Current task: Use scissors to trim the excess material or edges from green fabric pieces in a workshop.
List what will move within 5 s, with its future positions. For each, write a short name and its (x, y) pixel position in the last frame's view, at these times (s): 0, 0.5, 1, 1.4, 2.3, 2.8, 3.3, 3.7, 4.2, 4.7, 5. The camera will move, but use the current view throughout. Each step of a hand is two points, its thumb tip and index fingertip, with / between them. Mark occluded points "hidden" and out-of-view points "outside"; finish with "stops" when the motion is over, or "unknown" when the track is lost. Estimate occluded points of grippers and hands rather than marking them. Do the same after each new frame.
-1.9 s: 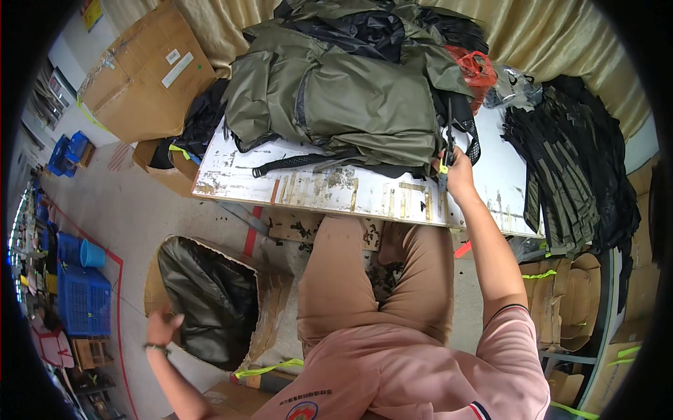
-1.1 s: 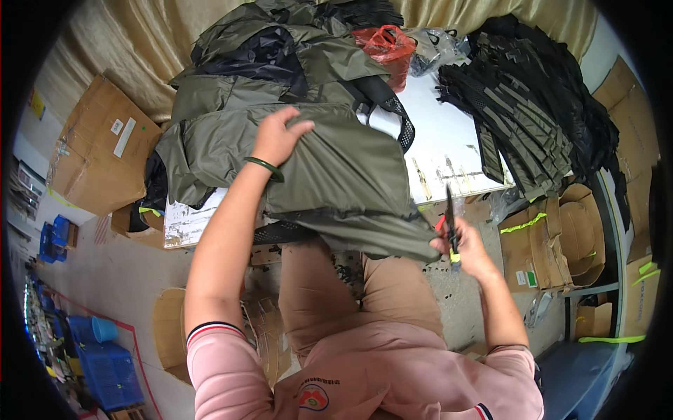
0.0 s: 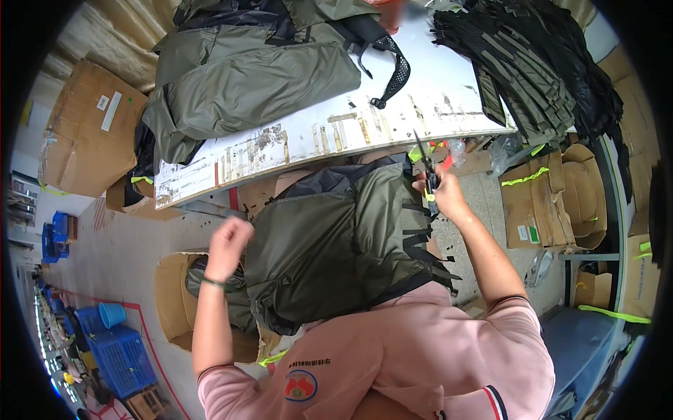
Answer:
black scissors with yellow-green tag: (428, 171) (385, 165) (453, 138) (346, 183) (328, 190) (322, 192) (336, 183) (362, 186) (320, 197) (333, 201) (307, 185)
olive green fabric backpack shell: (336, 241) (332, 246) (336, 242) (319, 253) (313, 260) (310, 261) (308, 260) (314, 257) (302, 267) (301, 270) (295, 279)
left hand: (259, 239)/(256, 239) (257, 231)/(263, 226) (280, 222)/(279, 206) (286, 228)/(284, 212) (285, 230)/(286, 212) (288, 231)/(289, 211) (288, 233)/(288, 212) (265, 230)/(265, 217) (283, 237)/(282, 218) stops
right hand: (420, 187)/(421, 176) (397, 181)/(399, 167) (461, 155)/(470, 145) (369, 199)/(371, 170) (350, 209)/(349, 181) (343, 210)/(342, 180) (353, 197)/(352, 180) (371, 203)/(377, 192) (344, 219)/(346, 184) (356, 217)/(357, 194) (317, 229)/(322, 198)

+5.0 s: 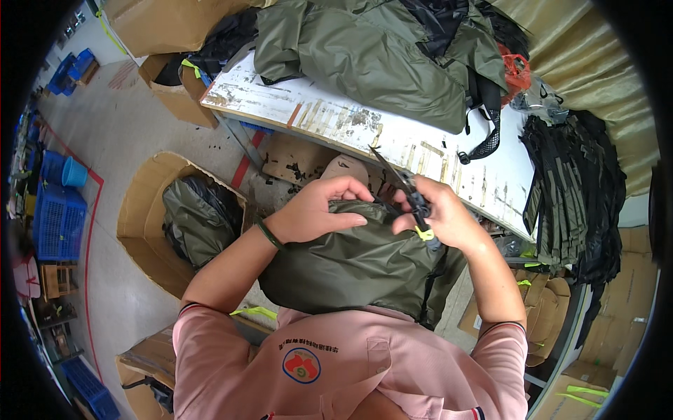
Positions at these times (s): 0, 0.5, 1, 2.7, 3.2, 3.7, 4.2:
black scissors with yellow-green tag: (408, 189) (563, 237) (639, 273) (481, 265) (481, 266) (481, 263) (471, 250)
olive green fabric backpack shell: (347, 262) (357, 70) (527, 173) (403, 267) stops
left hand: (362, 223)/(368, 204) (362, 286)/(363, 268) (79, 71)/(101, 43) (447, 255)/(457, 252) (447, 259)/(457, 254) (448, 262)/(458, 258) (458, 266)/(466, 260)

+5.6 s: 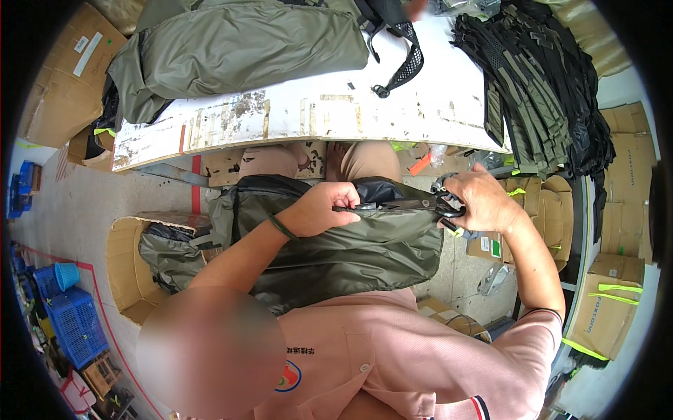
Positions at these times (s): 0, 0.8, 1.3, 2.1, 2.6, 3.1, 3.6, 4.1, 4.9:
black scissors with yellow-green tag: (429, 204) (424, 195) (421, 198) (411, 198) (407, 201) (401, 202) (399, 205) (434, 209) (450, 222)
left hand: (356, 222)/(353, 212) (357, 216)/(354, 207) (357, 215)/(354, 206) (361, 214)/(361, 199) (360, 215)/(366, 196) (361, 215)/(366, 196) (361, 220)/(366, 199) (279, 198)/(276, 188) (233, 239)/(224, 236)
right hand: (450, 220)/(456, 201) (442, 217)/(454, 192) (439, 222)/(454, 198) (428, 219)/(443, 197) (425, 224)/(440, 200) (422, 223)/(434, 203) (420, 221)/(432, 208) (443, 223)/(447, 213) (449, 229)/(459, 224)

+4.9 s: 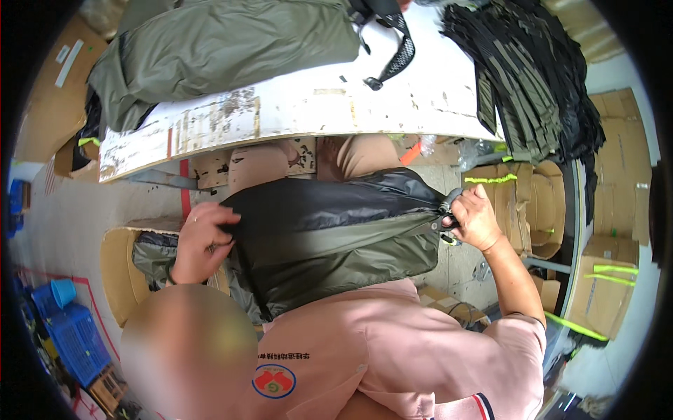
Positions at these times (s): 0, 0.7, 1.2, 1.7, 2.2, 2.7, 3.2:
black scissors with yellow-green tag: (449, 212) (448, 205) (304, 185) (286, 187) (286, 190) (287, 192) (343, 89)
olive green fabric backpack shell: (336, 239) (330, 242) (321, 241) (324, 240) (324, 243) (325, 243) (281, 232)
left hand: (231, 243)/(222, 242) (252, 228)/(246, 218) (253, 217)/(236, 196) (254, 216)/(239, 191) (256, 218)/(241, 192) (257, 220)/(243, 195) (121, 283)/(104, 259)
right hand: (448, 219)/(458, 214) (449, 217)/(458, 205) (333, 204)/(337, 176) (312, 207)/(316, 172) (313, 208)/(318, 175) (313, 210)/(318, 179) (322, 113)/(345, 101)

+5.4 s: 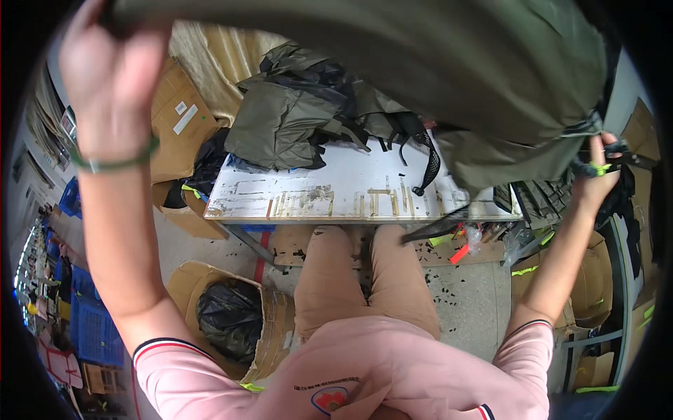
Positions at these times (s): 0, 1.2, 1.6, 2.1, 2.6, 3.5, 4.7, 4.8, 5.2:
black scissors with yellow-green tag: (618, 153) (460, 229) (467, 235) (425, 216) (362, 238) (356, 241) (369, 239) (371, 238) (349, 233)
olive green fabric backpack shell: (463, 73) (365, 278) (367, 280) (352, 281) (347, 284) (344, 285) (338, 284) stops
left hand: (115, 6)/outside (404, 243)/(405, 235) (339, 251)/(336, 242) (315, 257)/(311, 246) (314, 259)/(310, 249) (314, 258)/(311, 248) (303, 251)/(298, 239) (292, 251)/(289, 243) (296, 261)/(297, 250)
right hand: (593, 135)/(598, 133) (447, 244)/(453, 234) (457, 246)/(462, 238) (422, 236)/(432, 219) (376, 248)/(378, 228) (371, 250)/(372, 235) (369, 249)/(379, 242) (375, 249)/(385, 244) (354, 252)/(366, 233)

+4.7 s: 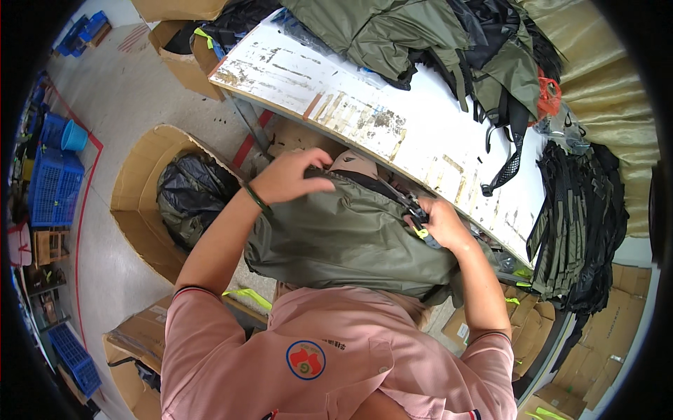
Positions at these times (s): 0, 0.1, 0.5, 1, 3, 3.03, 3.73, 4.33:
black scissors with yellow-green tag: (412, 208) (414, 207) (400, 196) (379, 202) (452, 323) (441, 324) (452, 331) (485, 303)
olive green fabric backpack shell: (345, 233) (342, 232) (345, 241) (343, 249) (395, 261) (392, 256) (422, 277) (418, 288)
left hand: (328, 187)/(326, 163) (311, 176)/(308, 159) (316, 201)/(323, 184) (335, 213)/(342, 194) (213, 178)/(207, 163) (222, 184)/(223, 169) (466, 265)/(473, 258) (455, 283)/(465, 277)
right hand: (407, 220)/(421, 219) (413, 224)/(425, 223) (397, 225)/(420, 208) (385, 229)/(408, 206) (445, 325)/(451, 329) (427, 327)/(432, 330) (441, 332)/(452, 331) (479, 325)/(495, 317)

